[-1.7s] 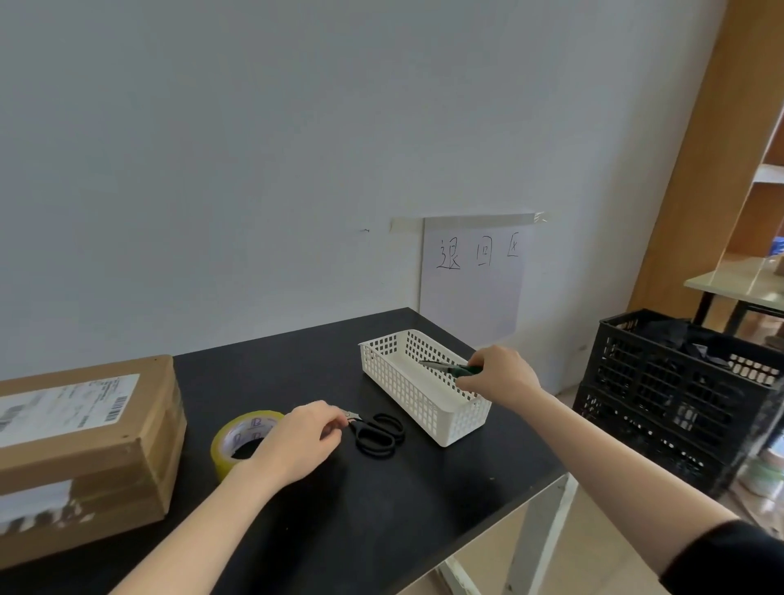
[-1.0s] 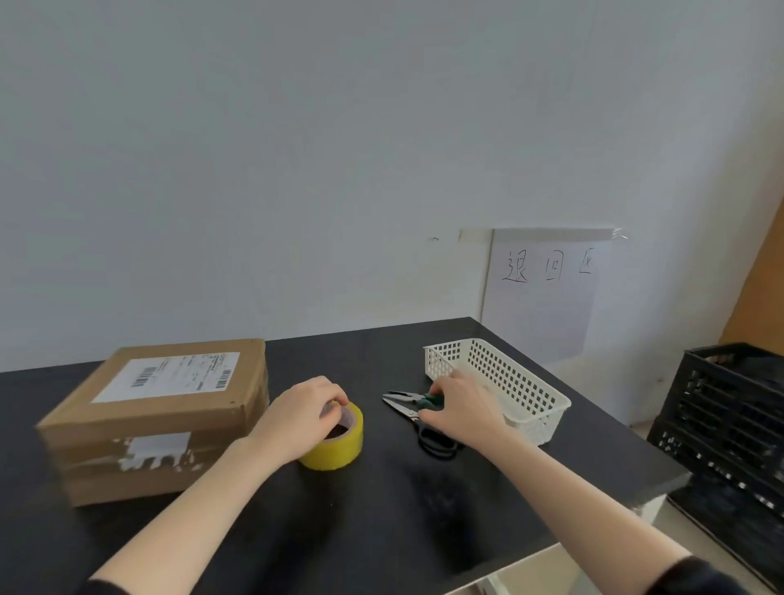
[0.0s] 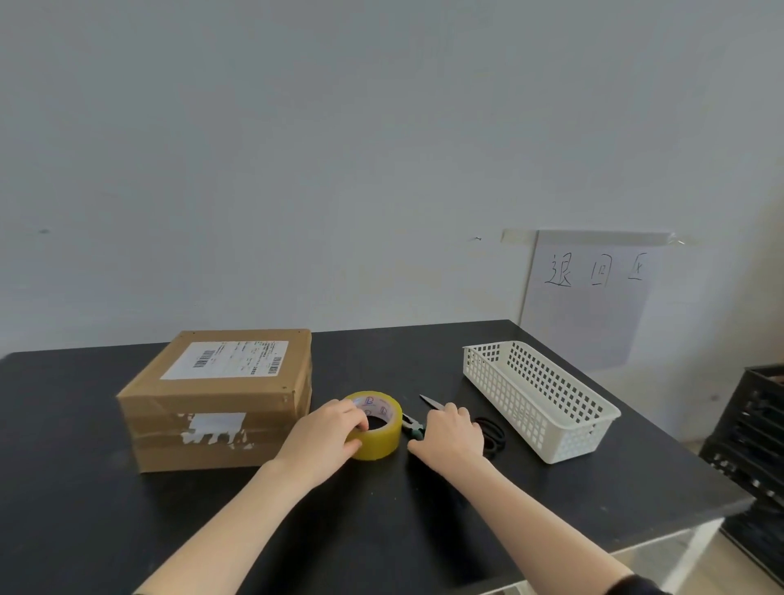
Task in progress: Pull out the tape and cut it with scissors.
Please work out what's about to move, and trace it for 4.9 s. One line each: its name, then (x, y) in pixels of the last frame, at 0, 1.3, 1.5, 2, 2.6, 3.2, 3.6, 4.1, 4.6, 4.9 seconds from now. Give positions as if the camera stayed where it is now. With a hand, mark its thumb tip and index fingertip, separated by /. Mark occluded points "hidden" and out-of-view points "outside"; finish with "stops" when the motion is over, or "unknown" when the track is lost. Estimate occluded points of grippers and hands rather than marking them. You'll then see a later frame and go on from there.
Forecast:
green-handled pliers: (416, 431) (433, 431) stops
yellow tape roll: (375, 426) (379, 411) (376, 410) (376, 410) (376, 408) (381, 415) (373, 410) (374, 417) stops
left hand: (365, 435)/(372, 421) (374, 414)/(376, 405) (370, 406)/(371, 397) (367, 386)/(368, 387) (369, 383)/(370, 387) (375, 389)/(371, 363) (374, 380)/(371, 367) (379, 378)/(376, 368) (386, 357)/(384, 354) (386, 354)/(385, 354)
right hand: (411, 437)/(431, 423) (398, 439)/(400, 397) (394, 427)/(398, 391) (398, 394)/(392, 384) (388, 378)/(387, 383) (395, 368)/(394, 376) (385, 348)/(386, 356) (385, 348)/(386, 353) (400, 345)/(397, 352) (393, 411)/(382, 380)

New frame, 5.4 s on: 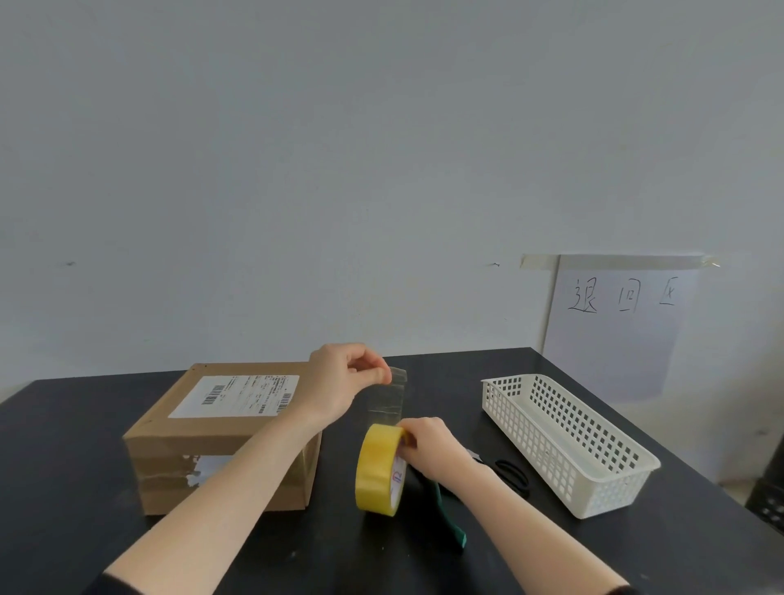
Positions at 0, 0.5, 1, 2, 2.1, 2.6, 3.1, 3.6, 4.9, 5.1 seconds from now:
black-handled scissors: (501, 472) (501, 472) (501, 472) (482, 438) (481, 436) (496, 451) (470, 434) (458, 430) (470, 429) (469, 426)
left hand: (388, 373)/(388, 374) (386, 359)/(386, 362) (399, 363)/(396, 364) (402, 363)/(399, 362) (401, 362)/(399, 362) (399, 361)/(396, 362) (401, 362)/(398, 362) (401, 364)/(397, 361) (372, 350)/(372, 356) (372, 352)/(374, 360)
right hand: (395, 440)/(395, 444) (392, 448)/(396, 449) (417, 455)/(416, 422) (482, 457)/(481, 442) (479, 453)/(476, 434) (468, 457)/(482, 433) (451, 447)/(473, 412) (436, 439)/(465, 407) (444, 430)/(479, 412) (445, 427)/(477, 411)

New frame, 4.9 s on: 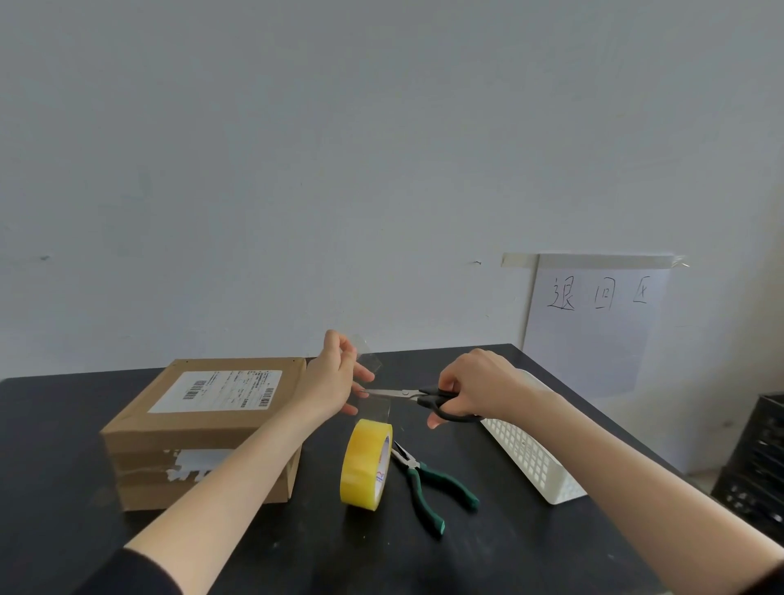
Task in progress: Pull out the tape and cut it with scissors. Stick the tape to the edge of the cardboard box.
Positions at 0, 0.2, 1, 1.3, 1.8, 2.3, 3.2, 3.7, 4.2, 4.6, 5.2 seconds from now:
black-handled scissors: (430, 397) (429, 397) (459, 425) (466, 445) (470, 459) (472, 465) hidden hidden hidden hidden (442, 472)
piece of clear tape: (365, 357) (368, 361) (366, 359) (369, 360) (370, 360) (372, 360) (372, 362) (372, 365) (370, 368) (363, 367) (323, 379)
left hand: (354, 344)/(354, 350) (354, 346)/(356, 354) (355, 347)/(355, 351) (359, 347)/(358, 351) (360, 347)/(358, 351) (361, 349)/(360, 351) (361, 351)/(359, 355) (363, 353)/(360, 357) (364, 359)/(360, 362) (356, 358)/(353, 363) (314, 348)/(314, 356)
right hand: (424, 420)/(457, 402) (424, 418)/(456, 402) (457, 446)/(496, 438) (469, 458)/(498, 455) (475, 476)/(502, 462) (469, 464)/(493, 463) (391, 399)/(389, 403) (390, 413)/(388, 420) (385, 422)/(393, 422) (385, 404)/(395, 409) (320, 355)/(325, 340)

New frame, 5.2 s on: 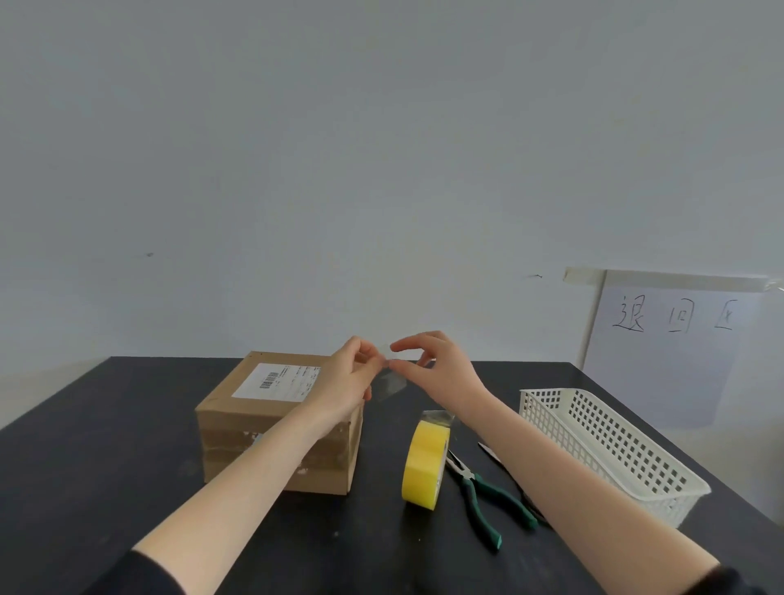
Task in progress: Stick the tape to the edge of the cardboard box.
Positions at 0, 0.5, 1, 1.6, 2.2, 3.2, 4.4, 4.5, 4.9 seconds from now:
piece of clear tape: (388, 380) (345, 374) (341, 421) (340, 423) (339, 418) (339, 417) (351, 412) stops
left hand: (381, 350)/(380, 358) (347, 366)/(342, 362) (338, 419)/(331, 402) (347, 422)/(334, 391) (343, 427)/(327, 381) (335, 430)/(328, 422) (353, 418)/(339, 413) (354, 415)/(339, 412) (352, 428)/(339, 418)
right hand: (388, 357)/(391, 344) (346, 368)/(346, 365) (347, 398)/(344, 394) (346, 405)/(343, 401) (349, 400)/(346, 396) (344, 400)/(344, 396) (377, 381)/(372, 383) (373, 386)/(367, 386) (356, 402)/(354, 403)

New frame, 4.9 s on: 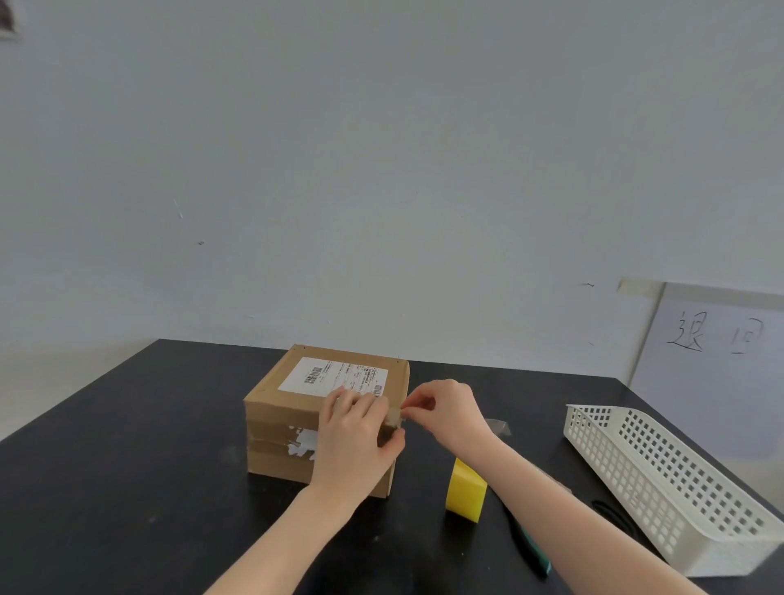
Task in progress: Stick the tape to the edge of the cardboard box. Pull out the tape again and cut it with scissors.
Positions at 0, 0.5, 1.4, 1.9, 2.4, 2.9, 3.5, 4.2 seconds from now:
yellow tape roll: (467, 490) (467, 490) (467, 490) (467, 490) (467, 490) (476, 476) stops
black-handled scissors: (605, 513) (605, 513) (605, 513) (605, 513) (605, 513) (602, 514) (586, 490) (552, 426)
left hand: (400, 431)/(387, 420) (402, 428)/(389, 420) (394, 419)/(388, 421) (395, 414)/(383, 422) (471, 391)/(485, 395) (500, 426)/(500, 425) (500, 423)/(500, 425) (496, 431)/(495, 426)
right hand: (404, 405)/(402, 405) (404, 413)/(401, 411) (394, 418)/(395, 415) (443, 409)/(426, 400) (545, 418)/(533, 411) (582, 489)/(579, 480) (592, 513)/(600, 511) (522, 457)/(533, 442)

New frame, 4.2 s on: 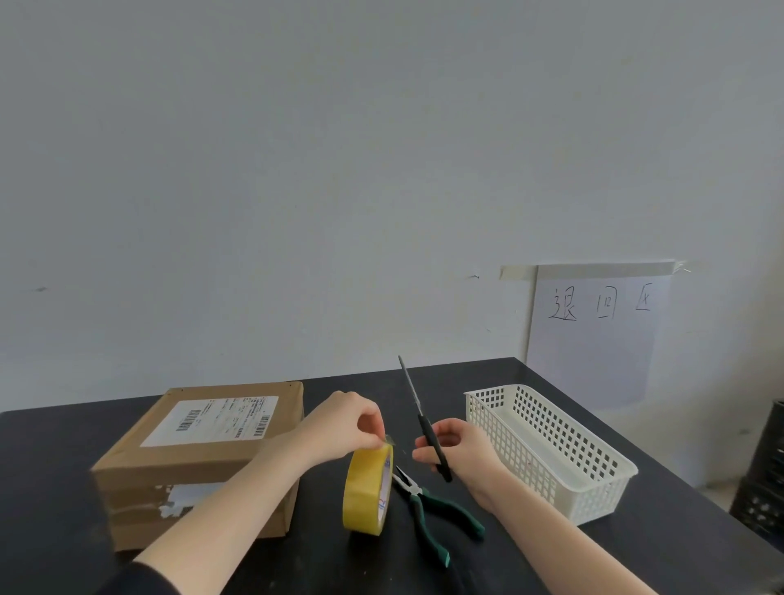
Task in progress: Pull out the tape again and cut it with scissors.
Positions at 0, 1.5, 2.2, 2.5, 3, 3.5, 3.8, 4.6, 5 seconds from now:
black-handled scissors: (425, 424) (380, 442) (377, 449) (408, 446) (436, 447) (408, 438) stops
left hand: (385, 438)/(385, 434) (366, 420)/(368, 420) (355, 391)/(356, 389) (359, 391)/(360, 391) (363, 393)/(362, 393) stops
right hand: (414, 457)/(426, 440) (380, 463)/(386, 453) (373, 474)/(389, 460) (399, 475)/(420, 455) (428, 482)/(452, 440) (406, 470)/(427, 422) (399, 467)/(418, 419) (406, 463)/(427, 420) (400, 466)/(427, 418)

